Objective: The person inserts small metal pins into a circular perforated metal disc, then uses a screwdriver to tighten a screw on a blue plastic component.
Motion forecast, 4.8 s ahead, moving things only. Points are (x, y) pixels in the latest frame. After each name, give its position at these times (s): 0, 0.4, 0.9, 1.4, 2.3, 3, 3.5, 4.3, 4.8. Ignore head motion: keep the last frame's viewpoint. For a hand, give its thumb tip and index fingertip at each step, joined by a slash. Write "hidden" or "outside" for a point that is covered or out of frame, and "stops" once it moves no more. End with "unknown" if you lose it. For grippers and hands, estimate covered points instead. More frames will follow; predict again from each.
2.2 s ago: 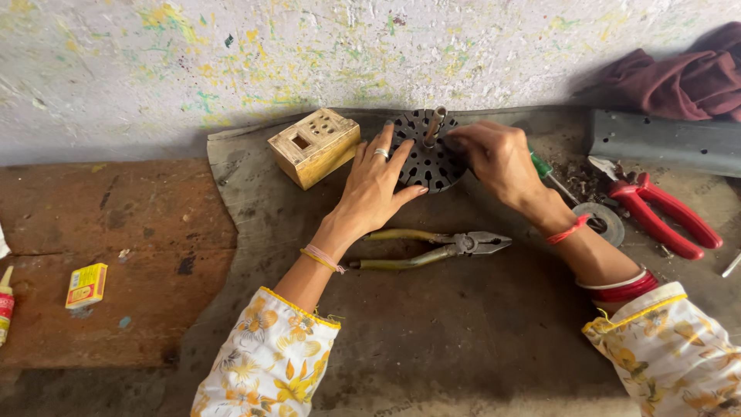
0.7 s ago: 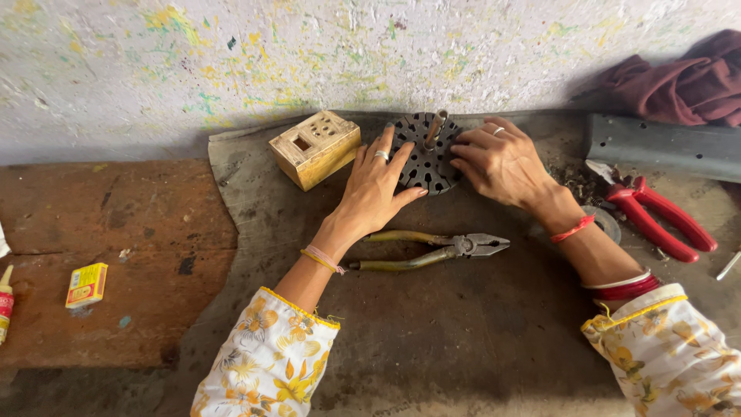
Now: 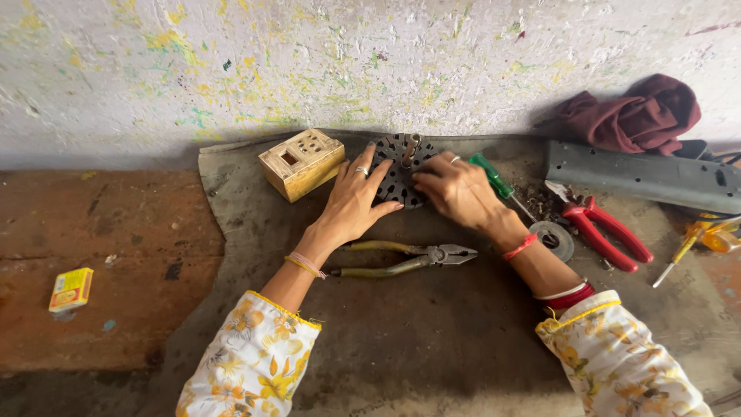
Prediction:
right hand: (423, 188)/(417, 177) (420, 203)/(400, 191) (412, 207)/(395, 194) (424, 200)/(401, 184) (417, 211)/(393, 197) (445, 184)/(422, 166) (440, 188)/(418, 170) (419, 208)/(396, 198) (417, 197)/(392, 194)

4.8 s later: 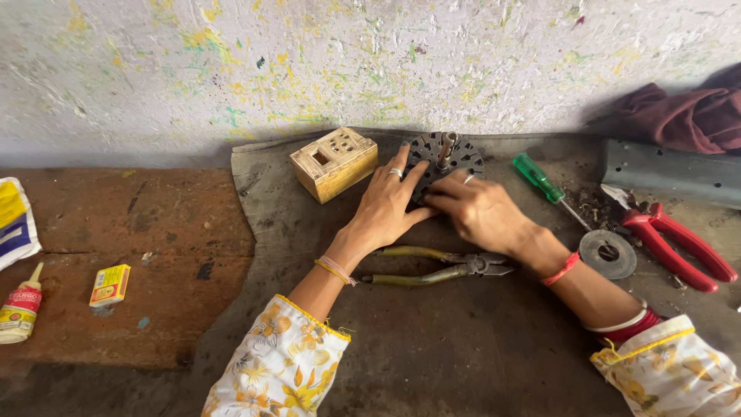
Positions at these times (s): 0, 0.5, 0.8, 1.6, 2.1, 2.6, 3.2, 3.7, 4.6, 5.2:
right hand: (457, 199)/(429, 195) (457, 205)/(432, 196) (475, 197)/(445, 181) (473, 197)/(444, 184) (466, 202)/(438, 189) (452, 205)/(431, 194) (469, 197)/(440, 185) (460, 206)/(432, 192) (471, 193)/(441, 182) (456, 209)/(428, 196)

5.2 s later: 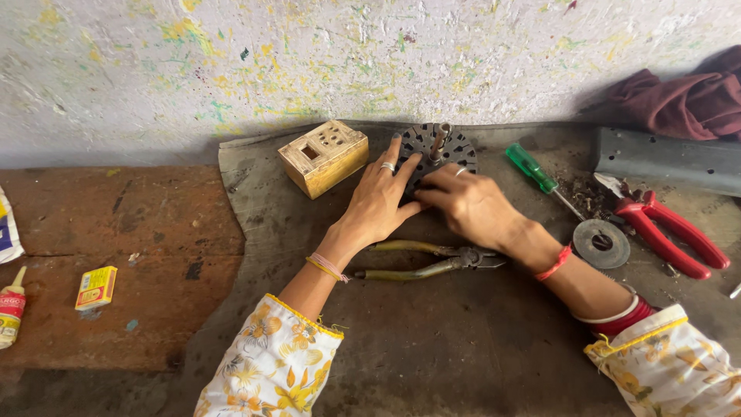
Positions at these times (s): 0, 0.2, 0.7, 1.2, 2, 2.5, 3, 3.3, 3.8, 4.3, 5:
right hand: (449, 203)/(421, 191) (468, 194)/(437, 175) (464, 195)/(434, 180) (453, 201)/(425, 187) (476, 182)/(452, 159) (479, 181)/(454, 159) (469, 185)/(444, 164) (451, 204)/(423, 184) (461, 198)/(433, 174) (465, 191)/(435, 170) (442, 207)/(420, 189)

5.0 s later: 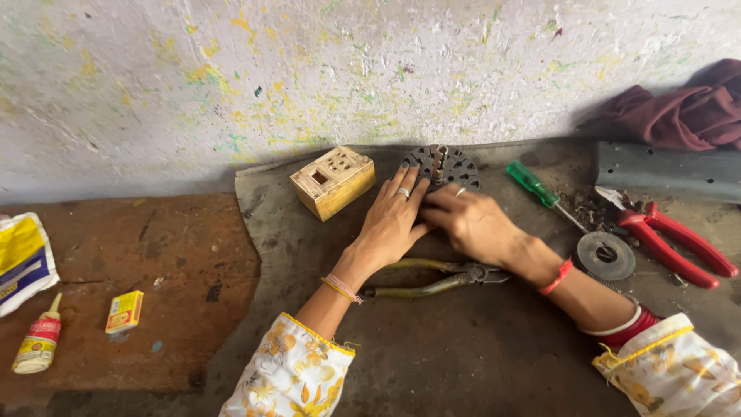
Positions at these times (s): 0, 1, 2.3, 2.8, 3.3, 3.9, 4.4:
right hand: (448, 227)/(426, 210) (452, 223)/(430, 210) (478, 204)/(451, 187) stops

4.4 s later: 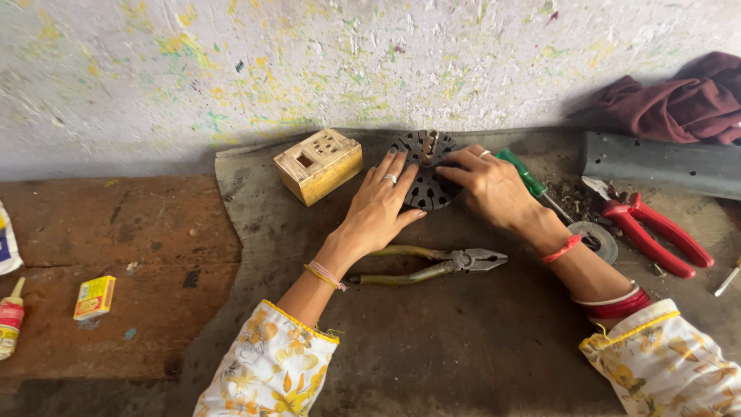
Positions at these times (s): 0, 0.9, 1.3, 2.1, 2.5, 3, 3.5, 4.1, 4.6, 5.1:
right hand: (467, 189)/(440, 168) (440, 215)/(414, 200) (444, 204)/(420, 186) (464, 188)/(438, 170) (450, 204)/(424, 187) (441, 213)/(417, 198) (441, 210)/(413, 200) (455, 197)/(426, 184) (446, 213)/(417, 198) (443, 213)/(419, 197)

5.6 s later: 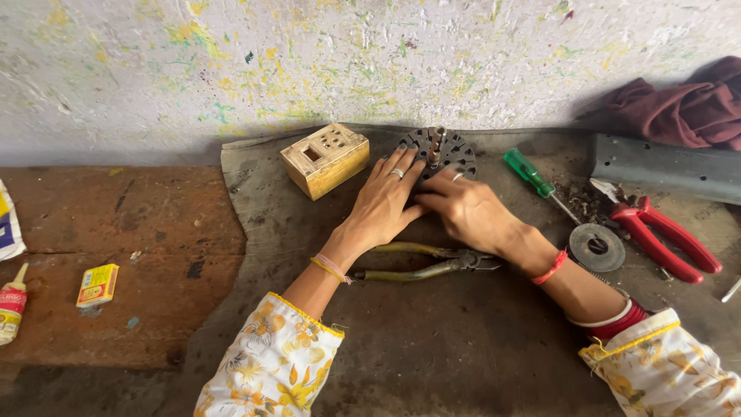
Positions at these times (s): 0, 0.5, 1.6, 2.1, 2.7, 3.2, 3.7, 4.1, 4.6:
right hand: (446, 210)/(423, 196) (452, 200)/(426, 186) (452, 204)/(426, 190) (462, 192)/(436, 177) (449, 202)/(427, 188) (460, 197)/(437, 182) (467, 193)/(442, 178) (468, 184)/(445, 169) (451, 192)/(434, 178)

